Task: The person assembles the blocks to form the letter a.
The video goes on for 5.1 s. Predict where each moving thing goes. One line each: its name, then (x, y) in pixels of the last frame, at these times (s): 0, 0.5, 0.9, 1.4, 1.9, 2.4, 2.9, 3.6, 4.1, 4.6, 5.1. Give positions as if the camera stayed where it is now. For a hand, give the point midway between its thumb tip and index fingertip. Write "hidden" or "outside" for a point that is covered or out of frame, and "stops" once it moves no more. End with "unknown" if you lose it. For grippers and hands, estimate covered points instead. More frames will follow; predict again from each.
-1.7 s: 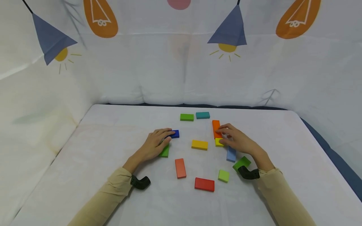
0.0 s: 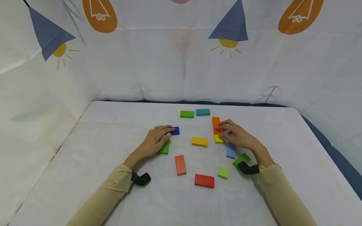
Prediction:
left hand: (173, 133) (172, 133) (176, 131) (185, 123) (190, 120) (196, 116) (197, 116) (201, 114) (205, 114) (203, 117) (203, 119)

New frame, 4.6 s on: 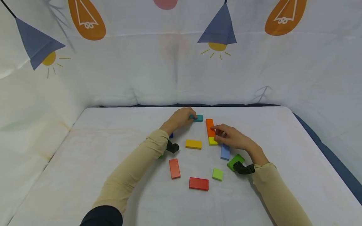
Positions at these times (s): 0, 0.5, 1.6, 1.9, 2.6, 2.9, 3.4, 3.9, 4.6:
left hand: (196, 120) (196, 121) (197, 125) (197, 125) (198, 125) (197, 125) (187, 119) (182, 120) (182, 122)

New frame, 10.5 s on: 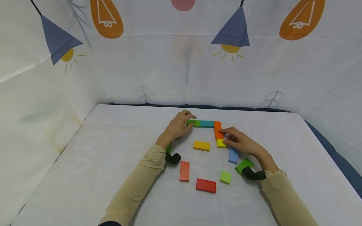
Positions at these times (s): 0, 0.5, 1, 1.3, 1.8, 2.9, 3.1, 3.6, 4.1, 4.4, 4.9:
long yellow rectangular block: (202, 146) (202, 146) (202, 146) (202, 146) (204, 144) (205, 144) (205, 144) (206, 143) stops
left hand: (196, 122) (205, 138) (203, 149) (202, 148) (204, 147) (206, 145) (206, 145) (207, 145) stops

